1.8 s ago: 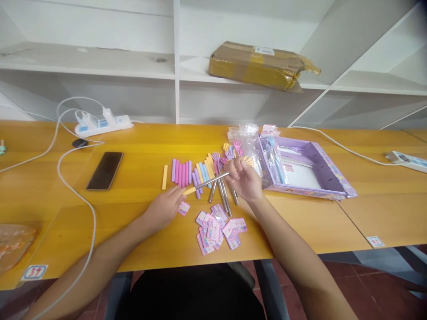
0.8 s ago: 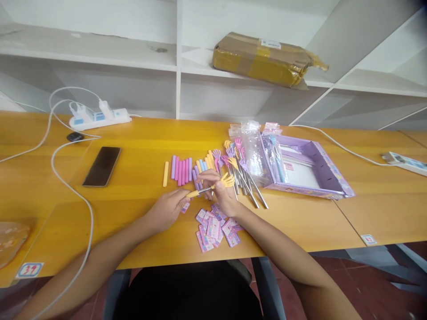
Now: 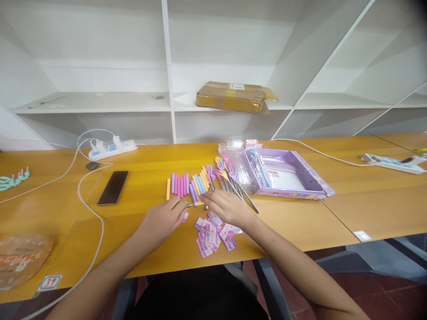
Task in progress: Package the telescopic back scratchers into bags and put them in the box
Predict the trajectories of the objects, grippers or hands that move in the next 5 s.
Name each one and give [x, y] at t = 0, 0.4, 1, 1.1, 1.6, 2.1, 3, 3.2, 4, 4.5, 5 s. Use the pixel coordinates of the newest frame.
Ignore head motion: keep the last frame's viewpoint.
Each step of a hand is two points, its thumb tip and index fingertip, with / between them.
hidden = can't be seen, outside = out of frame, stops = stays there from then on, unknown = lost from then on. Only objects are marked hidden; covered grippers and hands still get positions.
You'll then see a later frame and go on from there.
yellow telescopic back scratcher: [191, 205] [204, 183] [217, 196] [216, 196] [195, 208] [192, 216] [211, 202] [211, 201] [193, 219] [192, 223] [194, 216]
right hand: [209, 205]/[196, 204] [285, 182]/[276, 181] [300, 189]/[298, 189] [299, 190]/[297, 193] [223, 204]/[220, 209] [215, 213]/[219, 221] [297, 198]/[302, 205] [298, 199]/[302, 207] [213, 216]/[216, 225] [213, 220]/[216, 227] [227, 214]/[232, 221]

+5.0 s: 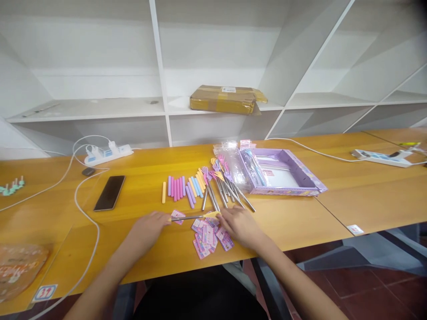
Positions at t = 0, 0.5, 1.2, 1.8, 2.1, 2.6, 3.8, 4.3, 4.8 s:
yellow telescopic back scratcher: [190, 218] [208, 212] [206, 210] [186, 184] [183, 181] [172, 182] [194, 195] [210, 186] [198, 195]
clear plastic bag: hidden hidden hidden hidden hidden [239, 168] [157, 204] [137, 201] [146, 196]
left hand: [163, 221]/[165, 224] [128, 227]/[122, 228] [143, 227]/[139, 231] [173, 196]/[170, 206] [177, 192]/[177, 201] [169, 193]/[168, 188] [188, 215]/[189, 218] [166, 195]/[165, 202] unknown
right hand: [223, 214]/[228, 222] [287, 205]/[290, 211] [272, 195]/[276, 205] [229, 169]/[233, 175] [233, 170]/[241, 167] [244, 166]/[243, 164] [192, 199]/[187, 200] [212, 181]/[207, 192] [197, 194]/[199, 200]

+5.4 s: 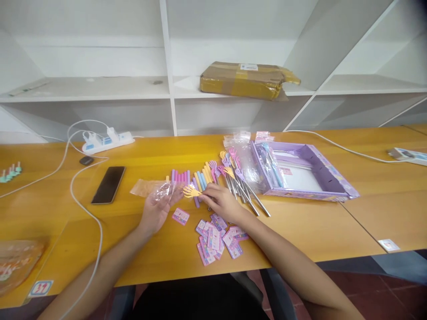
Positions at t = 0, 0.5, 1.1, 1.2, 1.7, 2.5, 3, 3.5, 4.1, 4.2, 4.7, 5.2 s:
yellow telescopic back scratcher: [204, 196] [201, 199] [194, 201] [186, 195] [174, 194] [167, 190] [165, 187] [166, 188] [172, 193] stops
clear plastic bag: [155, 189] [157, 190] [167, 188] [161, 188] [158, 188] [150, 182] [158, 181] [164, 189] [170, 194] [170, 192] [166, 186] [168, 187]
left hand: [167, 195]/[170, 185] [173, 194]/[176, 188] [176, 197]/[175, 190] [166, 190]/[166, 183] [174, 193]/[177, 192] [171, 190]/[172, 188] [191, 210]/[192, 210] [179, 198]/[184, 196] [173, 192]/[177, 194] [174, 194]/[178, 195] [187, 206]/[185, 206] [194, 217]/[190, 209]
right hand: [200, 196]/[200, 203] [199, 200]/[198, 206] [196, 204]/[194, 189] [199, 201]/[197, 194] [193, 208]/[195, 211] [195, 206]/[195, 198] [190, 214]/[187, 200] [196, 216]/[190, 216] [197, 214]/[191, 218] [197, 214]/[192, 219] [193, 220]/[188, 218] [193, 212]/[191, 203]

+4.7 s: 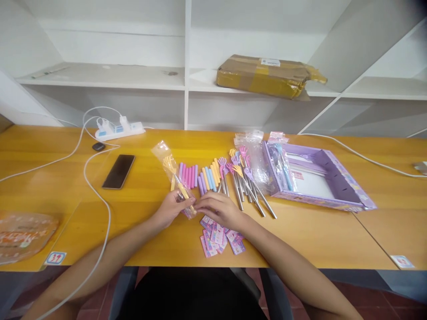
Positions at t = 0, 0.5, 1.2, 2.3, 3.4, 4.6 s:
yellow telescopic back scratcher: [179, 182] [181, 182] [185, 184] [194, 247] stops
clear plastic bag: [175, 177] [177, 177] [182, 180] [193, 247] stops
pink and purple label card: hidden hidden hidden [223, 217] [206, 200] [205, 195]
left hand: [195, 198]/[192, 198] [201, 209]/[197, 202] [202, 210]/[198, 202] [195, 198]/[195, 193] [193, 194]/[194, 197] [197, 202]/[197, 197]
right hand: [200, 212]/[195, 209] [200, 204]/[199, 195] [201, 199]/[204, 204] [218, 217]/[215, 202] [206, 202]/[205, 199] [206, 199]/[209, 184]

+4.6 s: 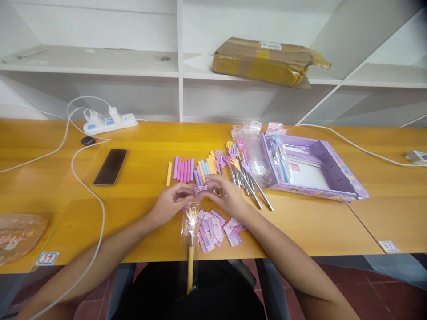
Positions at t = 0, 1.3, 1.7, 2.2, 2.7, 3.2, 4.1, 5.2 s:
pink and purple label card: [202, 189] [197, 191] [195, 196] [193, 193] [192, 198] [192, 191] [193, 196] [197, 198]
right hand: [202, 193]/[205, 178] [201, 195]/[205, 185] [199, 199]/[196, 181] [201, 195]/[198, 184] [201, 197]/[195, 191] [206, 195]/[199, 185] [203, 204]/[192, 191] [198, 197]/[197, 197]

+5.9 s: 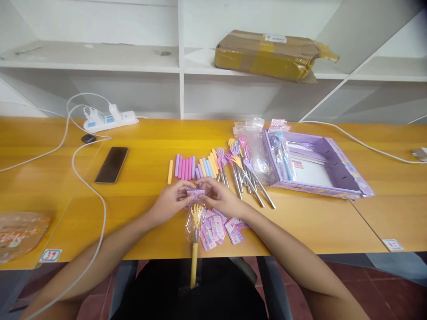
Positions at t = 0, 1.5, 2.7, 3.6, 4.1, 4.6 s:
yellow telescopic back scratcher: [195, 239] [284, 155] [287, 156] stops
clear plastic bag: [195, 239] [280, 149] [286, 154] stops
pink and purple label card: [195, 193] hidden [278, 126] stops
yellow handle grip: [170, 172] [170, 170] [178, 178] [189, 186] stops
metal scratcher rod with yellow claw: [244, 173] [244, 173] [252, 169] [223, 172] stops
left hand: [197, 197]/[195, 190] [171, 171]/[170, 168] [178, 182]/[177, 188] [189, 190]/[190, 192] [188, 190]/[193, 189] [187, 190]/[194, 184]
right hand: [200, 197]/[195, 185] [284, 156]/[282, 152] [252, 151]/[257, 158] [251, 149]/[241, 164] [250, 150]/[241, 164] [253, 153]/[236, 164]

